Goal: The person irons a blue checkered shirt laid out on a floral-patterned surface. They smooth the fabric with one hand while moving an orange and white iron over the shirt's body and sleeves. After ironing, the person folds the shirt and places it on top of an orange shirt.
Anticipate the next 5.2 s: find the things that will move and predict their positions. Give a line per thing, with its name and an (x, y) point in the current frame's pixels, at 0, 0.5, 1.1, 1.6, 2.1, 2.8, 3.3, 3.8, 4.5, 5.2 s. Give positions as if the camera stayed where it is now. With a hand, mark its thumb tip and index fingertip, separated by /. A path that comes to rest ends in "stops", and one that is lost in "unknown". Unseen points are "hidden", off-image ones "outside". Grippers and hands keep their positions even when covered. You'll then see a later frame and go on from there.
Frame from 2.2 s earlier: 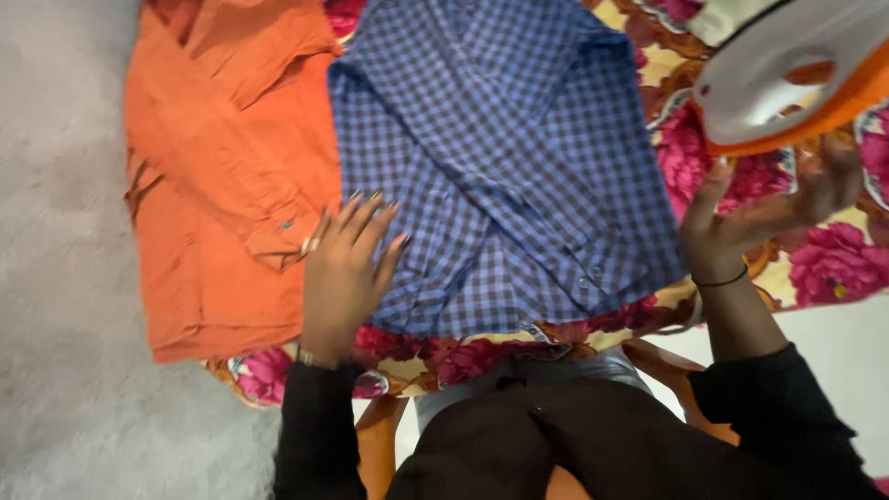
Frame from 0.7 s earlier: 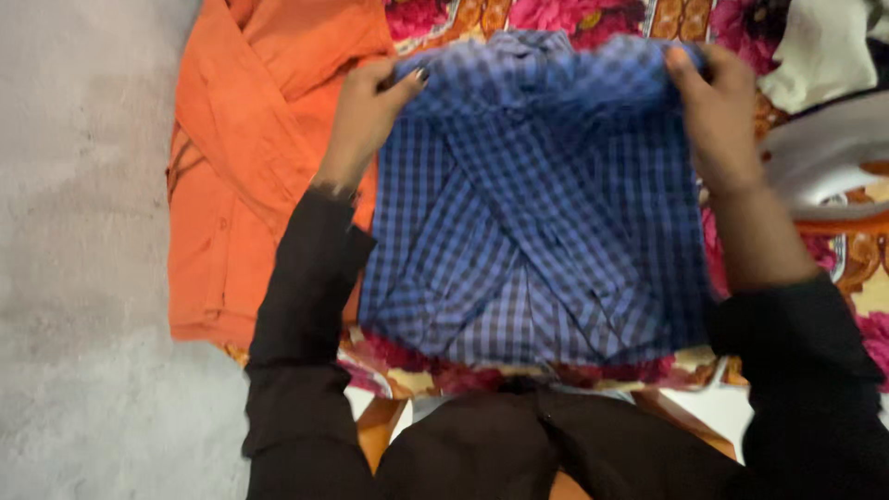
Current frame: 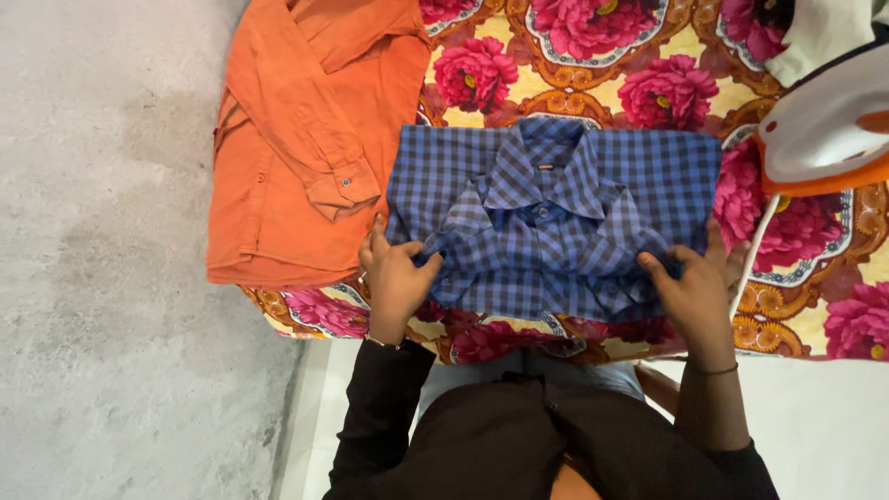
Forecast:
blue checkered shirt: (553, 222) (558, 227) (557, 227) (486, 170) (236, 156) (276, 188) (272, 175) (278, 91) (331, 103) (333, 107)
left hand: (440, 259)/(423, 246) (435, 256)/(422, 247) (436, 250)/(423, 241) (346, 126)/(336, 134) (144, 169)/(128, 160) (159, 226)/(146, 218) (192, 205)/(177, 196) unknown
right hand: (642, 260)/(667, 256) (646, 250)/(663, 246) (642, 254)/(650, 249) (566, 131)/(585, 135) (301, 145)/(331, 136) (345, 204)/(364, 190) (320, 187)/(314, 151) outside outside outside

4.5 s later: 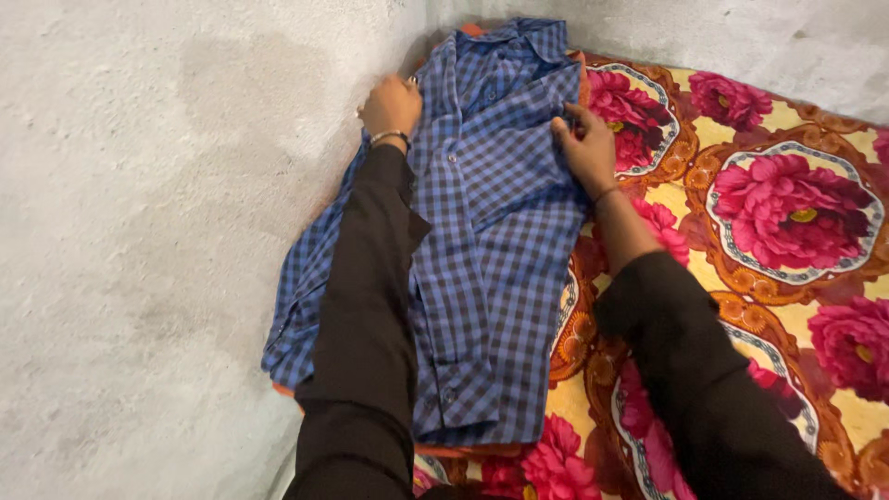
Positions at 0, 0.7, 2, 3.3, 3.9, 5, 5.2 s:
blue checkered shirt: (465, 236) (473, 230) (452, 293) (468, 295) stops
left hand: (415, 82)/(402, 88) (442, 48)/(405, 27) (506, 251)/(495, 208) (740, 398)/(724, 342) (749, 403)/(736, 346) (722, 374)/(722, 353) (690, 323)/(689, 311)
right hand: (556, 122)/(569, 105) (552, 132)/(571, 107) (639, 233)/(668, 203) outside outside (878, 358)/outside (879, 369)/outside

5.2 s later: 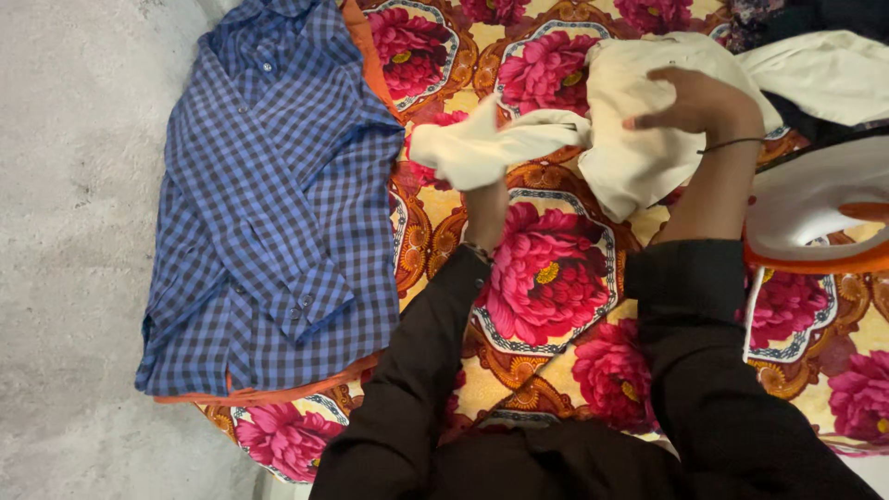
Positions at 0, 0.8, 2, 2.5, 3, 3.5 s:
cream trousers: (653, 118) (535, 144) (512, 118) (625, 117) (556, 159) (497, 143)
left hand: (509, 167)/(507, 159) (540, 200)/(536, 181) (508, 176)/(520, 170) (560, 204)/(592, 200) (524, 180)/(560, 191) (438, 157)/(479, 160)
right hand: (631, 128)/(651, 72) (536, 105)/(523, 75) (534, 132)/(532, 105) outside (469, 234)/(429, 189) (608, 140)/(618, 90)

